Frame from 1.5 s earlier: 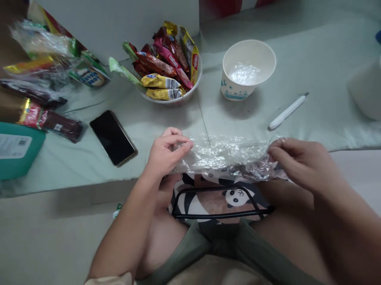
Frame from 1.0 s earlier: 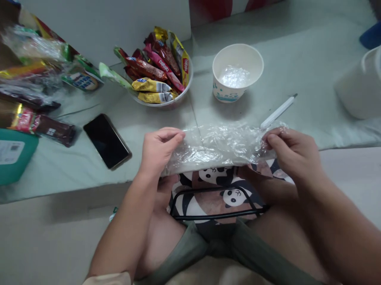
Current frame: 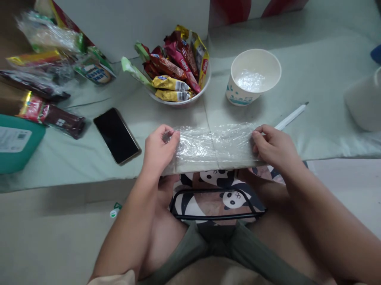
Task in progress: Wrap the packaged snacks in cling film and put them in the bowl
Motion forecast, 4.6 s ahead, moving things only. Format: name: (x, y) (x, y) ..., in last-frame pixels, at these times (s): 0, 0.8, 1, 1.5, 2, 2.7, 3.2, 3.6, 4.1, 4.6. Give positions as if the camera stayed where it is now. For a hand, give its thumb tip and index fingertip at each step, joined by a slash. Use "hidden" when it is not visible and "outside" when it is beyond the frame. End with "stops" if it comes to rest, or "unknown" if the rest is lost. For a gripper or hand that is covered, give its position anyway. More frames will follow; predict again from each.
clear cling film sheet: (215, 146) (216, 144) (214, 144) (209, 146) (205, 146) (206, 149) (212, 163) (211, 159) (216, 156) (202, 164)
left hand: (178, 133)/(174, 137) (182, 137)/(174, 134) (181, 139)/(174, 136) (184, 139)/(175, 135) (177, 135)/(170, 135) (180, 138)/(172, 136) (192, 146)/(183, 144) (188, 145)/(181, 142) (184, 141)/(175, 138) (206, 153)/(192, 138)
right hand: (252, 134)/(253, 141) (254, 131)/(257, 140) (251, 134)/(260, 128) (237, 144)/(228, 145) (236, 144)/(229, 139) (240, 141)/(234, 136) (241, 165)/(241, 165) (241, 162)/(243, 165) (261, 137)/(260, 134) (218, 172)/(215, 168)

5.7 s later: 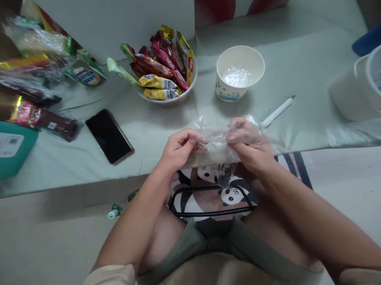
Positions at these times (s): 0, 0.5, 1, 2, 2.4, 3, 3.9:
clear cling film sheet: (219, 145) (212, 159) (212, 157) (200, 140) (201, 139) (210, 154) (213, 145)
left hand: (204, 135)/(201, 142) (190, 138)/(196, 138) (189, 138)/(196, 138) (173, 127)/(181, 127) (174, 128)/(178, 128) (180, 131)/(186, 125) (205, 145)/(206, 141)
right hand: (225, 140)/(222, 135) (223, 137)/(224, 138) (217, 142)/(220, 139) (222, 147)/(220, 136) (224, 147)/(226, 129) (218, 146)/(222, 126) (217, 142)/(223, 143)

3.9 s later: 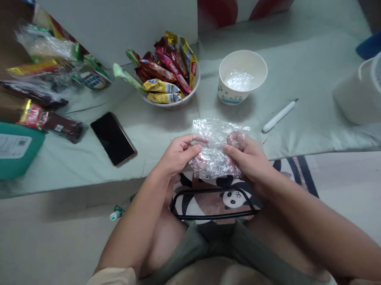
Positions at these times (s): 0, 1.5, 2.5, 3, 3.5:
clear cling film sheet: (215, 148) (205, 149) (245, 100) (237, 82) (237, 82)
paper cup with film scraps: (241, 77) (241, 77) (241, 77) (240, 78) (281, 68)
left hand: (208, 149)/(208, 144) (192, 142)/(196, 125) (187, 118)/(190, 122) (166, 112)/(156, 101) (174, 110)/(164, 102)
right hand: (220, 146)/(226, 146) (208, 171)/(209, 167) (241, 104)/(248, 106) (227, 103)/(233, 103) (272, 84)/(270, 88)

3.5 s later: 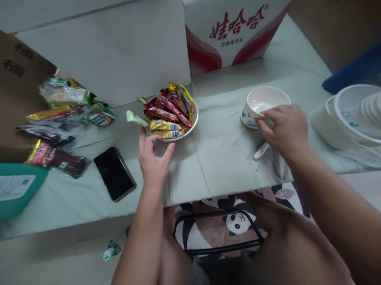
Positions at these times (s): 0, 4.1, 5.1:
white bowl of snack packets: (170, 116) (284, 24) (284, 24)
left hand: (173, 144)/(164, 138) (278, 74)/(282, 64) (143, 161)/(148, 150)

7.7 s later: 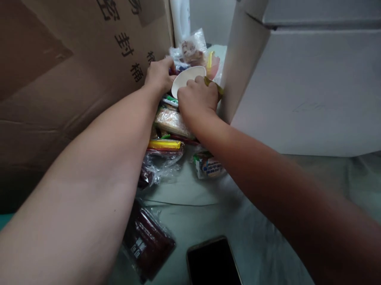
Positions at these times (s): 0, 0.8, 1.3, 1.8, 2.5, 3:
pink scalloped bowl: (205, 65) outside hidden hidden outside hidden
empty paper cup: (188, 79) (186, 69) (175, 109) outside outside outside
clear biscuit packet: (193, 49) outside hidden hidden hidden hidden
left hand: (180, 80)/(177, 76) (147, 14)/outside unknown
right hand: (181, 91)/(179, 100) (181, 91)/(174, 93) (174, 136)/(169, 133) unknown

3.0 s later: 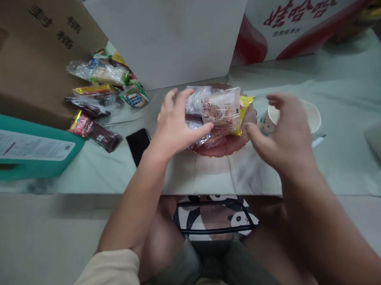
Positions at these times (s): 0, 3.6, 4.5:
pink scalloped bowl: (219, 131) (228, 137) (228, 123)
left hand: (203, 132)/(192, 99) (195, 118)/(193, 125) (204, 123)/(204, 133)
right hand: (250, 129)/(263, 101) (247, 160)/(253, 168) (234, 158)/(238, 157)

